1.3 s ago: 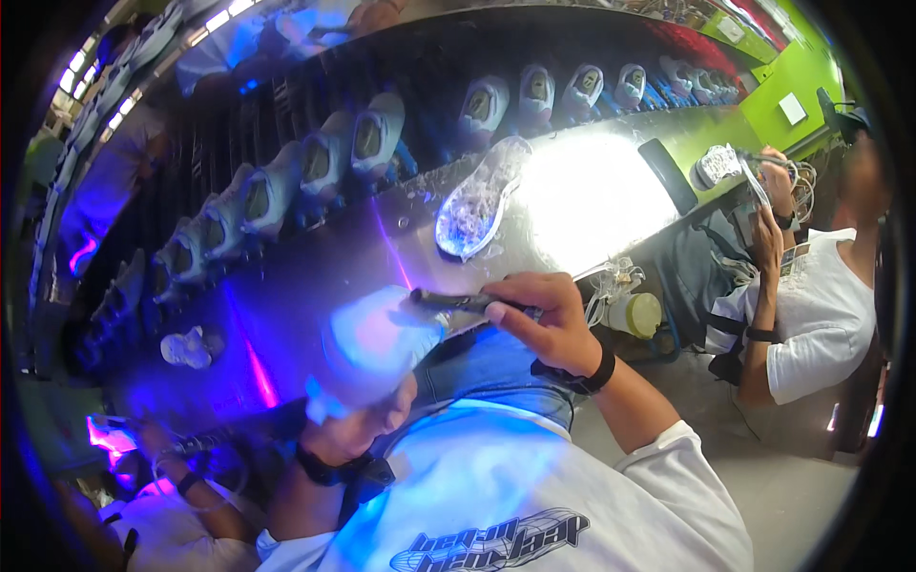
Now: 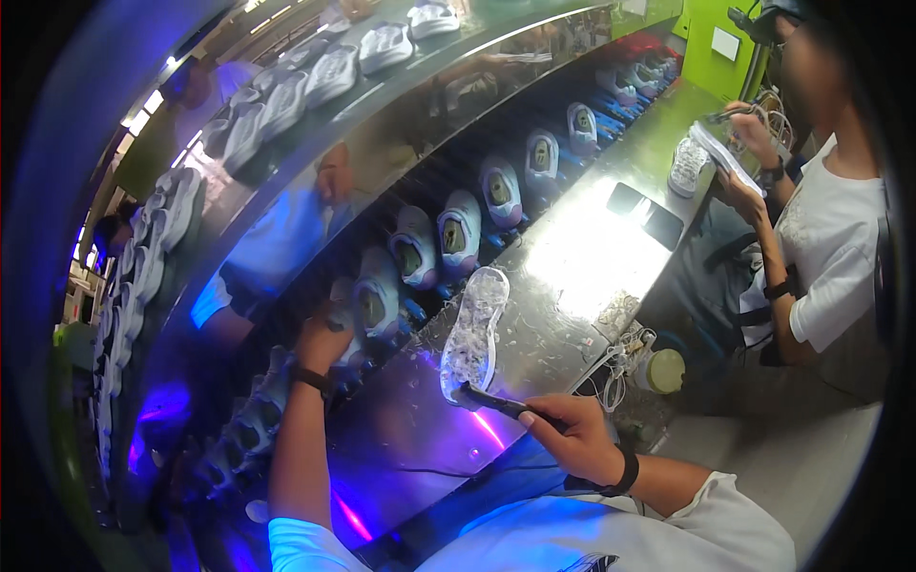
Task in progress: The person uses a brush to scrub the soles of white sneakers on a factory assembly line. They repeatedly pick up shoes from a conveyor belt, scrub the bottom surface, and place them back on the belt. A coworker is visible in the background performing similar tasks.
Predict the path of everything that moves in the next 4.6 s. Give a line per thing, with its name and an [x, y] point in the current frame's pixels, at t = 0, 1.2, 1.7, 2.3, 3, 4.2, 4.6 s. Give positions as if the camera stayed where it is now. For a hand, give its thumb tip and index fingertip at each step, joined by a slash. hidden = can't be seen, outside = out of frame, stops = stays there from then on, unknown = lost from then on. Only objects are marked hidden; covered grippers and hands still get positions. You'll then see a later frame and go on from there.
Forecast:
black-handled brush: [507, 408] [422, 480] [438, 513] [446, 533] [433, 512] [422, 480] [422, 504]
white sneaker: [343, 317] [258, 461] stops
white sneaker: [376, 293] [376, 553] [386, 554] [385, 554] [382, 518] [311, 509] [365, 542]
left hand: [354, 326]/[333, 302] [416, 537]/[367, 528] [424, 542]/[379, 536] [419, 537]/[371, 530] [395, 518]/[355, 499] [366, 507]/[303, 471] [385, 546]/[353, 495]
right hand: [525, 420]/[522, 410] [435, 486]/[449, 481] [452, 516]/[457, 512] [464, 536]/[470, 528] [463, 516]/[451, 502] [436, 491]/[436, 479] [441, 510]/[437, 500]

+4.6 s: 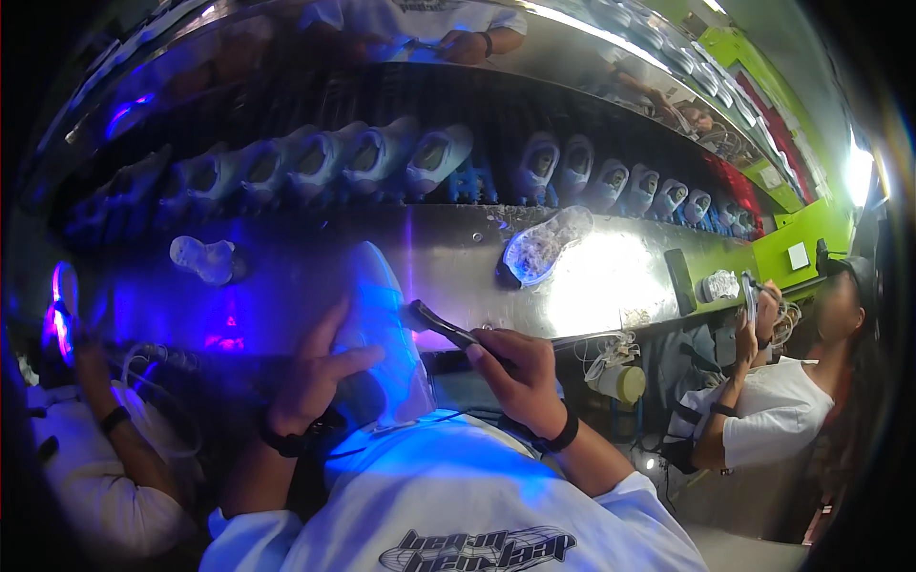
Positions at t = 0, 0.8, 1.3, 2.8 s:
black-handled brush: [454, 333] [473, 372] [499, 343] [506, 312]
white sneaker: [382, 336] [378, 329] [382, 319] [423, 341]
left hand: [382, 357]/[371, 284] [364, 334]/[352, 267] [345, 298]/[360, 283] [403, 343]/[428, 343]
right hand: [473, 349]/[470, 338] [506, 387]/[501, 369] [541, 366]/[539, 344] [532, 327]/[525, 319]

